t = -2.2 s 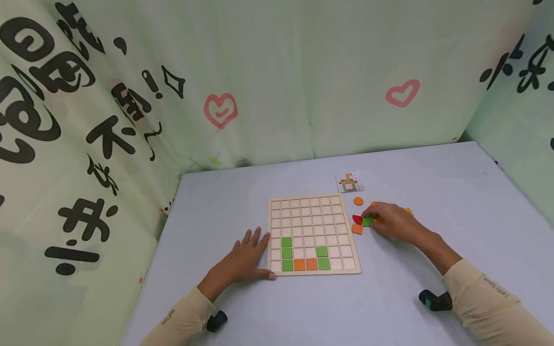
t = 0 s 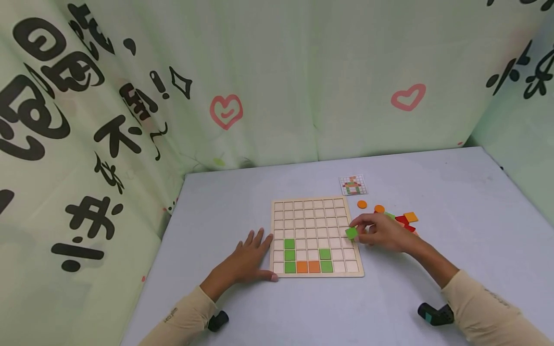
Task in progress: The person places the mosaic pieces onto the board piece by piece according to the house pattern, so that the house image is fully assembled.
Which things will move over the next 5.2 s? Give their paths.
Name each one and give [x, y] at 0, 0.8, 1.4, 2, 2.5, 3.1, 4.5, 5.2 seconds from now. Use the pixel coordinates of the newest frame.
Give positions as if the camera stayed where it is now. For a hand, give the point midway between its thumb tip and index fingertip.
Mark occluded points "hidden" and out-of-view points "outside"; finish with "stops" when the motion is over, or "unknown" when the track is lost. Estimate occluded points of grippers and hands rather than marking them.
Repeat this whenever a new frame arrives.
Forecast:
green square tile: [351, 233] [331, 241] [324, 242] stops
right hand: [358, 232] [339, 241] [330, 242] [329, 240] [328, 240] [328, 240] [365, 217] [366, 220]

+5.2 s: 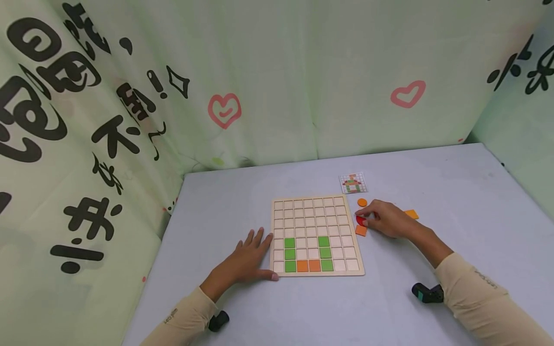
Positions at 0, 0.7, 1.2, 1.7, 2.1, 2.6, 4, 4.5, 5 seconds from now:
red quarter-circle tile: [360, 219] [361, 220] [364, 218] [366, 216] [356, 217] [337, 221] [288, 230] [282, 231] [280, 233]
right hand: [366, 218] [366, 219] [366, 219] [366, 219] [361, 216] [342, 221] [295, 230] [288, 231] [287, 232]

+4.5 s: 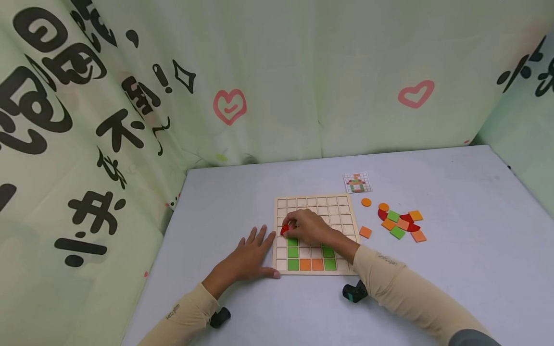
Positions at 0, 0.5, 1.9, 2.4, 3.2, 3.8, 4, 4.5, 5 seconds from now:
right hand: [291, 230] [290, 230] [297, 225] [349, 210] [415, 210] [419, 215] stops

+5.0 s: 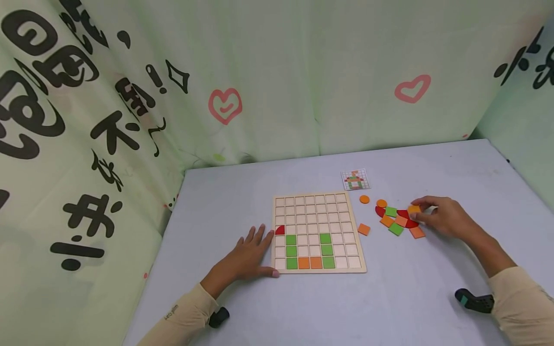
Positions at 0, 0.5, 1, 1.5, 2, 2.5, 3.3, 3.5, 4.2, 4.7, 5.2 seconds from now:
yellow-orange square tile: [414, 210] [395, 208] [363, 211] [331, 219] [311, 225] [302, 226] [291, 229] stops
right hand: [415, 210] [397, 209] [369, 213] [338, 219] [320, 224] [309, 225] [298, 228] [298, 228] [299, 228] [299, 228] [308, 225]

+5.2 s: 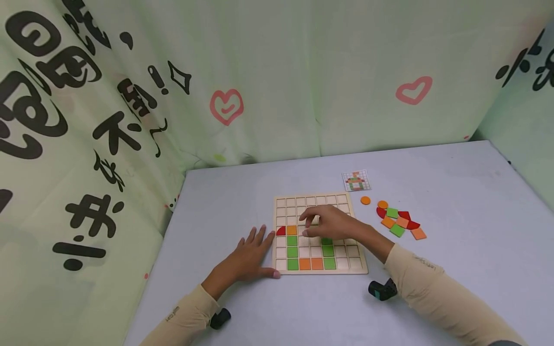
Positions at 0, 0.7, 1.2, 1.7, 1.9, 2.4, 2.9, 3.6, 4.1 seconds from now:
orange square tile: [365, 230] [365, 230] [365, 230] [365, 230] [365, 229] [365, 226] [362, 225] [345, 229] [329, 228]
right hand: [308, 226] [362, 220] [370, 226] [369, 229] [369, 229] [369, 225] [367, 224] [352, 228] [337, 227]

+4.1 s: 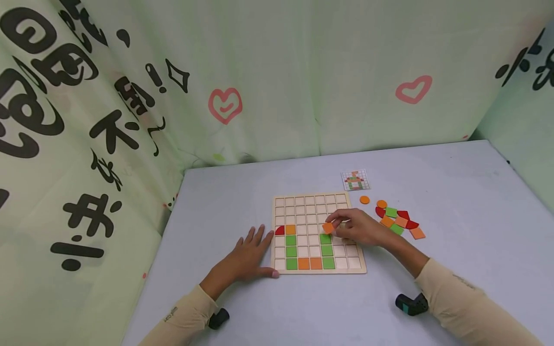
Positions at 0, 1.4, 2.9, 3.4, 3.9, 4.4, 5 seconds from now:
orange square tile: [328, 228] [301, 229] stops
right hand: [336, 227] [309, 228] [308, 229] [308, 227] [333, 219] [379, 209] [411, 222]

